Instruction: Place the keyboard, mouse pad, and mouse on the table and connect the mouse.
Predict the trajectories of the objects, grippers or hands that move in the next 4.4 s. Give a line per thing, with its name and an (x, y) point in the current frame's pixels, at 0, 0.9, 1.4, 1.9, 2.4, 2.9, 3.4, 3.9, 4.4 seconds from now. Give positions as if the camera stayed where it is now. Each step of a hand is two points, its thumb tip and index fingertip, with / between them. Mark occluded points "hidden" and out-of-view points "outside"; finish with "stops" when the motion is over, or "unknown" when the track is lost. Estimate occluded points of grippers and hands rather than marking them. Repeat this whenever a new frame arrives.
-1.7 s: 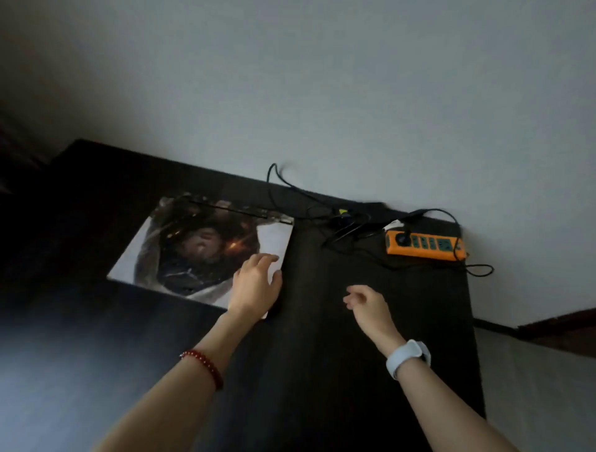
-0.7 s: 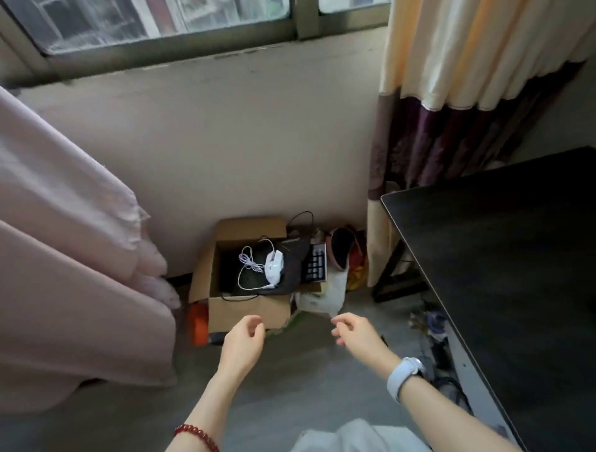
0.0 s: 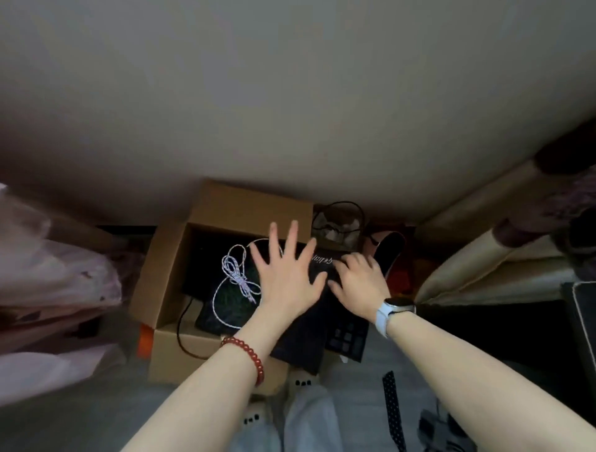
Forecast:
black keyboard: (312, 312) (312, 312) (301, 315) (291, 309) (284, 312) (325, 321) hidden hidden hidden
black and green mouse pad: (279, 303) (277, 304) (278, 307) (273, 296) (269, 302) (309, 295) hidden hidden hidden
white wired mouse: hidden (270, 296) (259, 297) (248, 298) (239, 297) (254, 287) hidden hidden hidden
white braided mouse cable: (237, 274) (225, 277) (217, 276) (218, 275) (221, 268) (236, 236) hidden hidden hidden
black keyboard USB cable: (339, 204) (339, 204) (332, 234) (332, 224) (325, 223) (378, 192) outside outside hidden
left hand: (324, 271)/(312, 236) (276, 316)/(259, 278) (272, 311)/(251, 280) (258, 311)/(240, 289) (252, 308)/(228, 281) (276, 297)/(242, 259) unknown
right hand: (327, 279)/(335, 257) (312, 306)/(337, 284) (310, 300)/(335, 286) (300, 285)/(331, 277) (292, 283)/(321, 270) (346, 283)/(386, 267) unknown

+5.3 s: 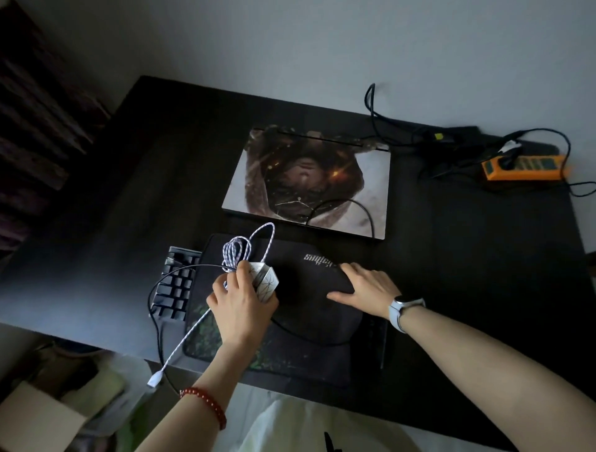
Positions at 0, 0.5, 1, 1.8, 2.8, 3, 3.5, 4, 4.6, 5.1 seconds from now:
black and green mouse pad: (284, 308) (283, 305) (291, 265) (478, 286) (468, 291) (470, 290) (490, 291) stops
white wired mouse: (262, 281) (262, 278) (259, 271) (368, 274) (398, 274) (403, 274) (414, 270) (405, 272) (481, 281) (498, 290)
white braided mouse cable: (237, 252) (246, 252) (240, 239) (330, 253) (349, 255) (351, 254) (355, 254) (351, 255) (380, 258) (386, 257)
black keyboard USB cable: (340, 200) (283, 216) stops
left hand: (272, 294)/(246, 266) (275, 291)/(249, 263) (275, 287)/(248, 251) (361, 281)/(334, 256) (377, 289)/(350, 261) (381, 289)/(356, 259) (396, 285)/(363, 257) (396, 287)/(373, 256) (331, 276)/(329, 263) (373, 289)/(366, 284)
right hand: (328, 291)/(339, 264) (335, 282)/(344, 255) (337, 215)/(336, 203) (564, 258)/(561, 251) (564, 299)/(568, 297) (571, 299)/(578, 294) (433, 295)/(436, 270) (387, 258)/(384, 256) (489, 260)/(483, 255) (491, 262)/(482, 257)

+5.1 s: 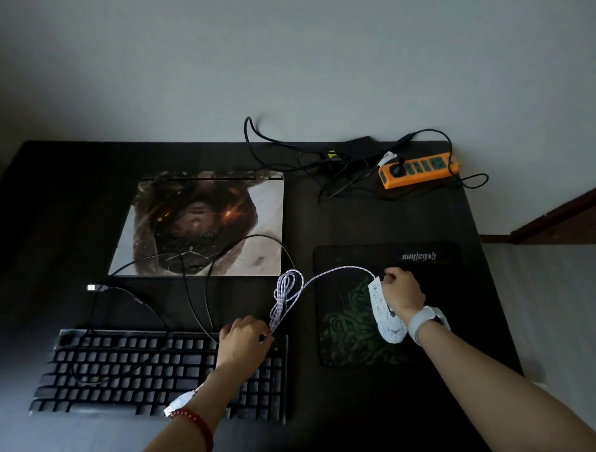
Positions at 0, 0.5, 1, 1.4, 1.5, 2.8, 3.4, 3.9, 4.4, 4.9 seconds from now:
white braided mouse cable: (286, 292) (288, 280) (273, 260) (274, 267) (279, 264) (311, 240) (334, 228) (320, 232) (366, 232) (356, 208)
left hand: (272, 331)/(269, 326) (270, 317)/(270, 313) (254, 287)/(247, 279) (249, 296)/(247, 309) (237, 291)/(243, 301) (319, 269)/(293, 243) (329, 230)/(319, 231) (309, 231)/(303, 228) (350, 264)/(341, 244) (271, 273)/(268, 275)
right hand: (388, 276)/(384, 270) (301, 292)/(284, 276) (295, 278)/(291, 244) (293, 277)/(284, 259) (296, 270)/(289, 252) (365, 166)/(359, 162) (433, 190)/(414, 187) (392, 212)/(384, 208) (427, 173)/(410, 178) (346, 257)/(339, 258)

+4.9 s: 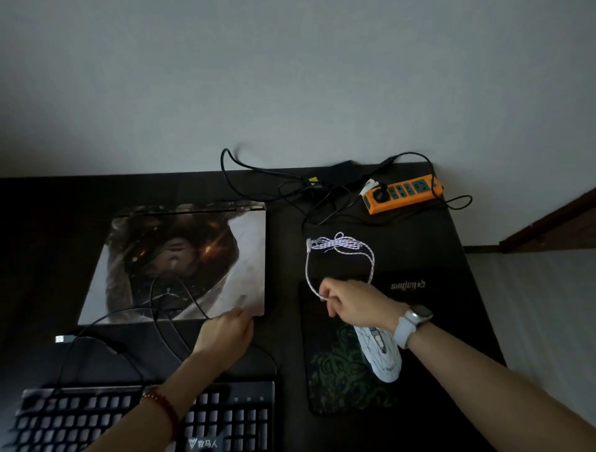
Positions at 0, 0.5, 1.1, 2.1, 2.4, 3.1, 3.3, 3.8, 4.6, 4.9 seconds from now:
left hand: (252, 317)/(249, 317) (255, 295)/(248, 272) (255, 271)/(249, 248) (254, 272)/(248, 250) (254, 271)/(248, 251) (254, 272)/(248, 251) (256, 271)/(248, 251) (254, 271)/(248, 251) (260, 272)/(247, 251) (262, 273)/(248, 250)
right hand: (330, 297)/(323, 298) (297, 297)/(304, 287) (290, 265)/(290, 261) (285, 262)/(280, 257) (285, 265)/(282, 261) (280, 276)/(275, 269) (280, 280)/(274, 272) (279, 267)/(272, 259) stops

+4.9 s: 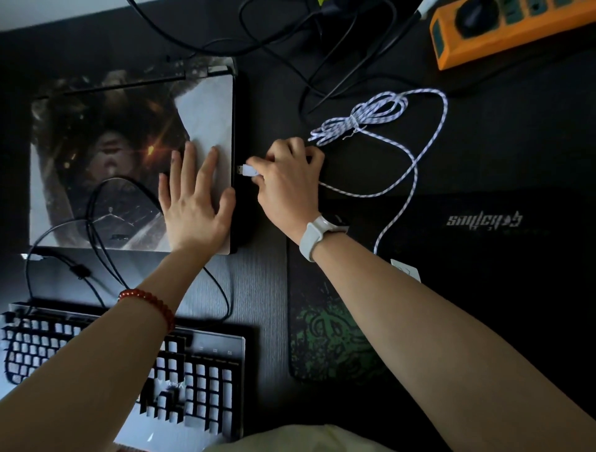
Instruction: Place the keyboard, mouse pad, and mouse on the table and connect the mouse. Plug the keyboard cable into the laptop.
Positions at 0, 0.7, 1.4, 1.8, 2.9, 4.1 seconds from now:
black keyboard USB cable: (90, 222) (90, 222) (90, 222) (70, 231) outside outside
left hand: (229, 187)/(211, 147) (227, 188)/(216, 148) (48, 274)/(24, 254) (62, 255)/(51, 239) outside outside
right hand: (260, 175)/(250, 162) (258, 174)/(249, 154) (105, 294)/(139, 231) (100, 254)/(117, 239) outside outside

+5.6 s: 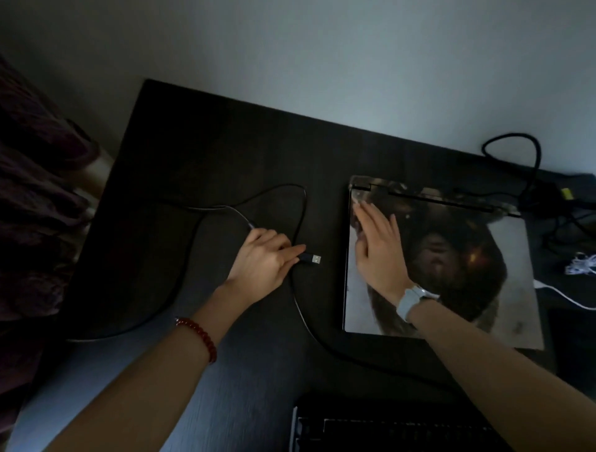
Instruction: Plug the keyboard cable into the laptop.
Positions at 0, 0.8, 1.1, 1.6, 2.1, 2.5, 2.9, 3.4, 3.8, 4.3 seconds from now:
black keyboard USB cable: (228, 208) (250, 226) (252, 226) (253, 225) (253, 220) stops
left hand: (294, 260)/(301, 248) (323, 274)/(322, 264) (322, 272)/(322, 263) (322, 272)/(322, 263) (323, 260)/(323, 251) (323, 269)/(324, 260) (324, 271)/(326, 262) (324, 268)/(326, 258) (324, 266)/(326, 255) (324, 259)/(326, 250)
right hand: (362, 237)/(357, 205) (362, 257)/(356, 229) stops

